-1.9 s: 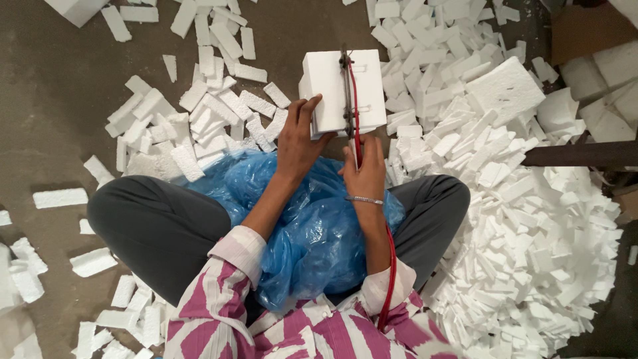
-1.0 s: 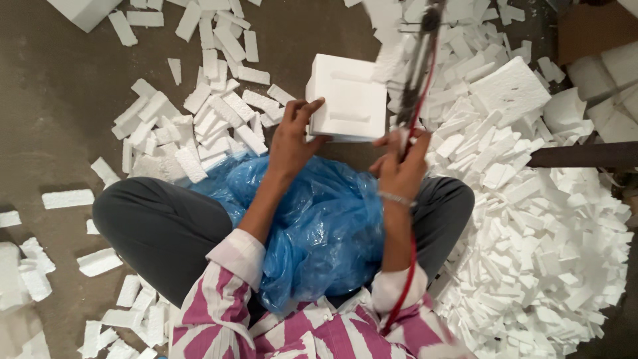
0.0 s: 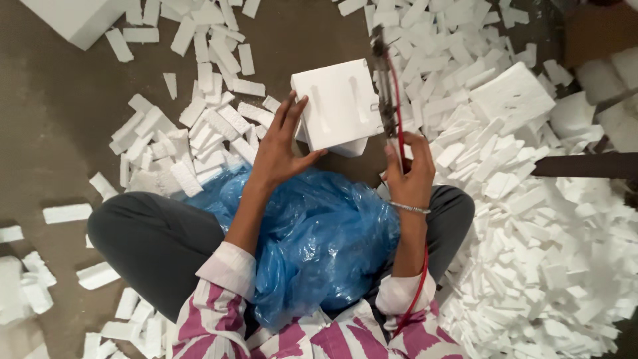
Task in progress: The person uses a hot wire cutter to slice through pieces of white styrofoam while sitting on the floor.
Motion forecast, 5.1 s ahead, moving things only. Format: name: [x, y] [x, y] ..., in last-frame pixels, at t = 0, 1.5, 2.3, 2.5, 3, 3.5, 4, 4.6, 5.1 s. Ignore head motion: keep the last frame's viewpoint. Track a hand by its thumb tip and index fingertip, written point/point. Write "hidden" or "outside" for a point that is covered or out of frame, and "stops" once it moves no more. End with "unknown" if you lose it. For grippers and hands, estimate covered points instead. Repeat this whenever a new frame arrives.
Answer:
hot wire cutter with red cable: [387, 98] [364, 109] [325, 118] [321, 120] [414, 70] [388, 68] [394, 70] [403, 55] [406, 71]
white styrofoam block: [337, 104] [330, 103] [328, 102] [328, 103] [328, 98] [290, 94] hidden hidden hidden
white styrofoam block: [75, 18] [75, 18] [75, 18] [75, 18] [75, 18] [75, 18] [75, 18] outside [262, 35]
pitted styrofoam block: [349, 148] [349, 148] [349, 148] [349, 148] [349, 148] [349, 148] [321, 101] stops
left hand: [325, 151]/[303, 95] [322, 154]/[302, 95] [318, 156]/[294, 97] [316, 153]/[296, 96] [316, 152]/[283, 94] [255, 116]/[240, 90] outside [48, 9]/outside [244, 96]/[216, 52]
right hand: [390, 148]/[398, 138] [368, 155]/[376, 145] [334, 162]/[341, 153] [331, 164]/[338, 154] [392, 123]/[404, 121] [344, 120]/[375, 113] [343, 114]/[377, 108] [352, 107]/[380, 101] [359, 107]/[385, 108]

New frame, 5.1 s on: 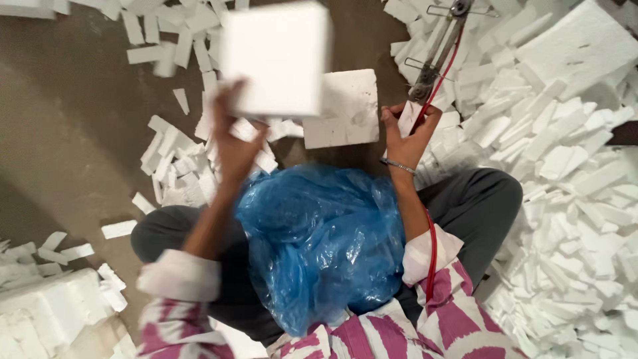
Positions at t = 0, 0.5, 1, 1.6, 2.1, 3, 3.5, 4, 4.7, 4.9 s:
hot wire cutter with red cable: [433, 65] [423, 70] [429, 75] [395, 110] [383, 115] [357, 121] [338, 129] [369, 105] [441, 62] [438, 62]
white styrofoam block: [274, 60] [342, 104] [346, 105] [348, 105] [346, 104] [349, 102] [349, 102] [347, 103] [350, 118] [345, 115]
left hand: [266, 120]/[234, 84] [334, 150]/[313, 111] [340, 155]/[319, 115] [340, 154]/[325, 114] [338, 154]/[324, 113] [339, 153]/[315, 113] [337, 152]/[314, 113] [334, 156]/[314, 112] [301, 130]/[298, 124] [289, 135]/[290, 136]
right hand: [384, 111]/[413, 108] [383, 116]/[408, 111] [393, 116]/[418, 111] [395, 160]/[405, 151] [384, 158]/[393, 151] [359, 165]/[369, 155] [343, 172]/[350, 161] [365, 170]/[376, 158] [394, 109]/[427, 103] [389, 109]/[423, 104]

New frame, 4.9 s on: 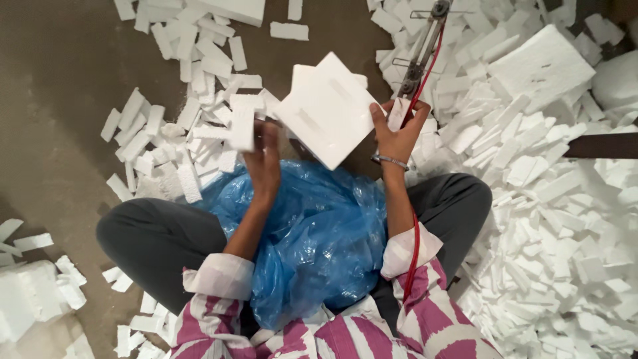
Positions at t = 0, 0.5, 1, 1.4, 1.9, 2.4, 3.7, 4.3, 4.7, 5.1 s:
hot wire cutter with red cable: [420, 64] [396, 80] [365, 105] [361, 105] [364, 97] [356, 109] [313, 116] [422, 64] [415, 74] [398, 64]
white styrofoam block: [329, 110] [330, 98] [324, 99] [321, 97] [322, 96] [322, 96] [319, 97] [327, 93] [170, 176] hidden
pitted styrofoam block: [304, 80] [304, 80] [304, 80] [304, 80] [304, 80] [304, 80] [304, 80] [304, 80] [304, 80] [334, 92]
left hand: [273, 123]/[274, 125] [324, 150]/[300, 96] [319, 148]/[297, 95] [323, 148]/[293, 96] [315, 138]/[293, 93] [318, 139]/[294, 94] [312, 141]/[286, 94] [311, 131]/[285, 98] [119, 160]/[114, 132] [63, 211]/[21, 186]
right hand: [373, 105]/[404, 103] [386, 137]/[395, 134] [364, 148]/[376, 139] [362, 149]/[371, 140] [361, 149]/[372, 139] [355, 153]/[365, 143] [316, 162]/[324, 148] [387, 101]/[408, 102] [359, 115]/[394, 114] [354, 109]/[384, 103]

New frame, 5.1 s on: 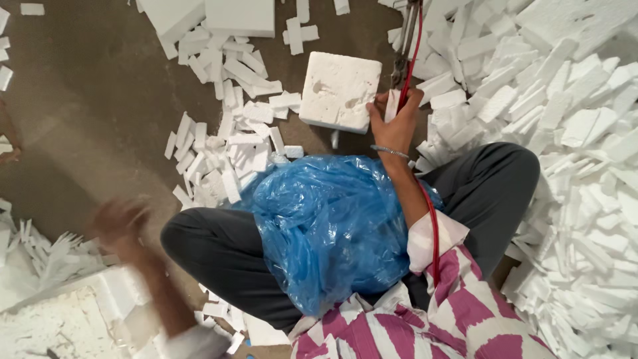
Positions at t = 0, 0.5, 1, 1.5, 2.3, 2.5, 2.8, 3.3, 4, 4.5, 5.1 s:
hot wire cutter with red cable: [405, 52] [404, 48] [419, 42] [430, 57] [424, 55] [422, 55] [426, 49] [370, 85] [365, 95] [350, 99] [330, 105]
white styrofoam block: [240, 16] [240, 16] [242, 12] [322, 88] [330, 89] [328, 91] [326, 93] [319, 97] [314, 96] [312, 97] [308, 96]
pitted styrofoam block: [340, 92] [332, 104] [337, 99] [364, 119] stops
left hand: [130, 224]/[101, 207] [289, 112]/[273, 93] [228, 13]/[197, 19] [301, 109]/[283, 101] [336, 136]/[304, 100] [337, 137]/[304, 103] [339, 136]/[304, 103] [337, 135]/[305, 102] [336, 136]/[304, 100] [331, 135]/[301, 101] [330, 135]/[301, 99]
right hand: [366, 105]/[396, 93] [366, 101]/[398, 92] [372, 97]/[405, 87] [386, 102]/[413, 98] [389, 103]/[411, 98] [388, 103]/[411, 96] [396, 99]/[414, 95] [375, 135]/[387, 125] [371, 136]/[380, 128] [354, 141]/[364, 133] [335, 148]/[345, 139]

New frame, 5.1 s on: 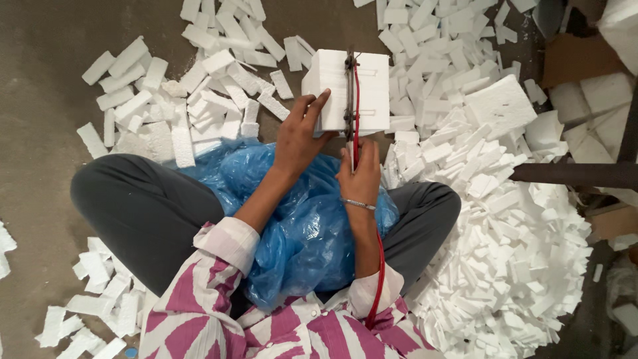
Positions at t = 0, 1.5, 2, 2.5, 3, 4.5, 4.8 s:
hot wire cutter with red cable: [352, 106] [451, 75] [437, 86] [396, 94] [382, 104] [362, 91] [425, 85]
white styrofoam block: [347, 91] [372, 78] [360, 90] [351, 90] [349, 87] [350, 82] [347, 86]
left hand: [334, 133]/[327, 89] [338, 117]/[328, 81] [346, 134]/[343, 98] [338, 132]/[331, 91] [336, 131]/[330, 88] [329, 124]/[323, 83] [320, 124]/[319, 85]
right hand: [342, 148]/[352, 142] [415, 107]/[432, 115] [405, 119]/[419, 125] [387, 143]/[398, 137] [374, 143]/[380, 141] [350, 139]/[363, 136] [401, 99]/[416, 102]

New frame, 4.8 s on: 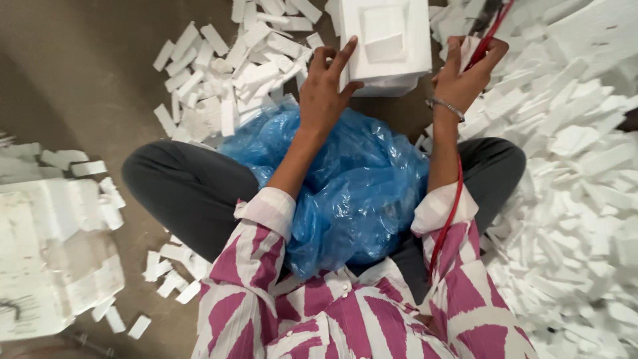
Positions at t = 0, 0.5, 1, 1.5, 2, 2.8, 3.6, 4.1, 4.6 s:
hot wire cutter with red cable: [485, 20] [448, 48] [473, 68] [486, 49] [498, 18] [488, 8] [494, 15] outside [518, 23]
white styrofoam block: [385, 36] [357, 47] hidden hidden hidden hidden hidden hidden hidden
pitted styrofoam block: [385, 86] [385, 86] [385, 86] [385, 86] [395, 49] [384, 49] [376, 56] stops
left hand: [359, 84]/[352, 38] [306, 69]/[294, 46] outside outside outside outside outside outside outside
right hand: [454, 42]/[474, 44] [418, 66]/[440, 68] [463, 86]/[477, 71] [434, 86]/[455, 91] [419, 63]/[456, 56] [413, 58]/[447, 53] [418, 57]/[450, 57] [425, 48]/[459, 47] [438, 60]/[467, 64]

